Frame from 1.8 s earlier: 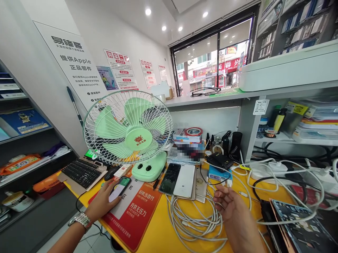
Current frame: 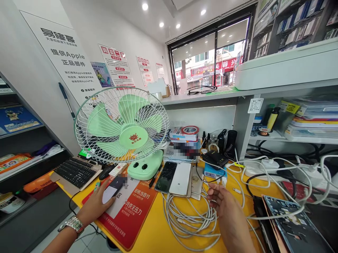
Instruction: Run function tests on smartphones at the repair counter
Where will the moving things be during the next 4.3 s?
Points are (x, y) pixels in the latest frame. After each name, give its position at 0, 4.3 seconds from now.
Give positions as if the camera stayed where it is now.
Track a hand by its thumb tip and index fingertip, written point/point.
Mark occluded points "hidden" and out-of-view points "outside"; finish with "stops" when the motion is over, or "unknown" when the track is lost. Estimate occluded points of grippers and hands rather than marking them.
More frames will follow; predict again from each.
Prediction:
dark-framed smartphone with lit screen: (114, 189) (216, 197)
left hand: (114, 193)/(109, 179) (211, 197)/(214, 185)
right hand: (216, 184)/(210, 185) (231, 187)/(218, 189)

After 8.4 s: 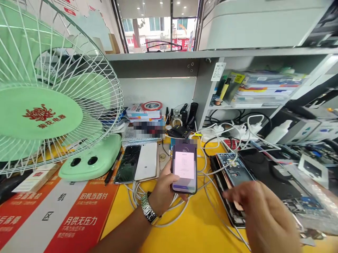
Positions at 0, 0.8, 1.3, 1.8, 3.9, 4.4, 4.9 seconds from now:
dark-framed smartphone with lit screen: (184, 167) (189, 172) (189, 173) (184, 165) (184, 166) (178, 161) (176, 160)
left hand: (182, 177)/(184, 158) (187, 179)/(189, 161) (187, 179)/(189, 163) (180, 174)/(183, 157) (179, 167)/(181, 159) (169, 160)/(175, 153) (168, 159)/(175, 153)
right hand: (243, 185)/(233, 192) (176, 127)/(182, 141) (177, 127)/(182, 142) unknown

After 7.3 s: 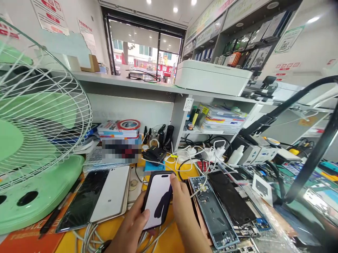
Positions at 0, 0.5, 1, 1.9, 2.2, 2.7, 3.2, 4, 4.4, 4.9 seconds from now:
left hand: (148, 204)/(153, 190) (157, 213)/(157, 184) (158, 215)/(161, 188) (154, 204)/(154, 188) (148, 198)/(150, 185) (152, 203)/(156, 186) (151, 203)/(155, 186) (153, 205)/(158, 189) (149, 201)/(153, 185) (153, 205)/(159, 189)
right hand: (171, 173)/(166, 190) (154, 183)/(159, 177) (169, 175)/(163, 179) (165, 179)/(162, 186) (160, 189)/(158, 183) (164, 178)/(160, 184) (160, 185)/(159, 182) (159, 187)/(161, 179) (154, 199)/(162, 170) (153, 197)/(164, 171)

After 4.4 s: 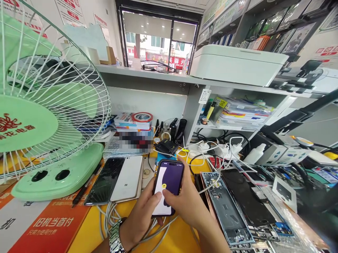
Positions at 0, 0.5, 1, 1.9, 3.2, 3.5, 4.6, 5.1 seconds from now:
dark-framed smartphone with lit screen: (167, 188) (170, 187) (172, 187) (169, 187) (165, 184) (159, 180) (164, 182) (161, 179)
left hand: (162, 190)/(164, 176) (165, 194)/(171, 180) (168, 198)/(172, 178) (161, 190)/(170, 177) (153, 182)/(164, 170) (146, 176)/(161, 164) (151, 179)/(163, 168) (148, 176)/(161, 166)
right hand: (167, 189)/(175, 162) (166, 187)/(176, 163) (166, 182)/(176, 167) (163, 187)/(180, 157) (159, 186)/(177, 156) (155, 200)/(174, 159) (161, 182)/(169, 165) (162, 183)/(165, 166)

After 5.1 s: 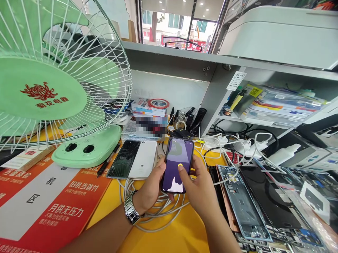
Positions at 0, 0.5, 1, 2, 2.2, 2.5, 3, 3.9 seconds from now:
dark-framed smartphone with lit screen: (177, 165) (173, 160) (170, 157) (171, 158) (171, 158) (171, 158) (173, 160) (174, 162)
left hand: (167, 161)/(177, 153) (162, 157)/(174, 149) (159, 156)/(170, 145) (160, 156)/(175, 152) (160, 155)/(173, 149) (161, 156)/(174, 151) (163, 158)/(176, 153) unknown
right hand: (179, 169)/(182, 153) (178, 172)/(177, 152) (171, 182)/(181, 148) (181, 183)/(180, 150) (174, 183)/(180, 148) (176, 184)/(180, 149) (178, 182)/(174, 159) (175, 181)/(177, 159)

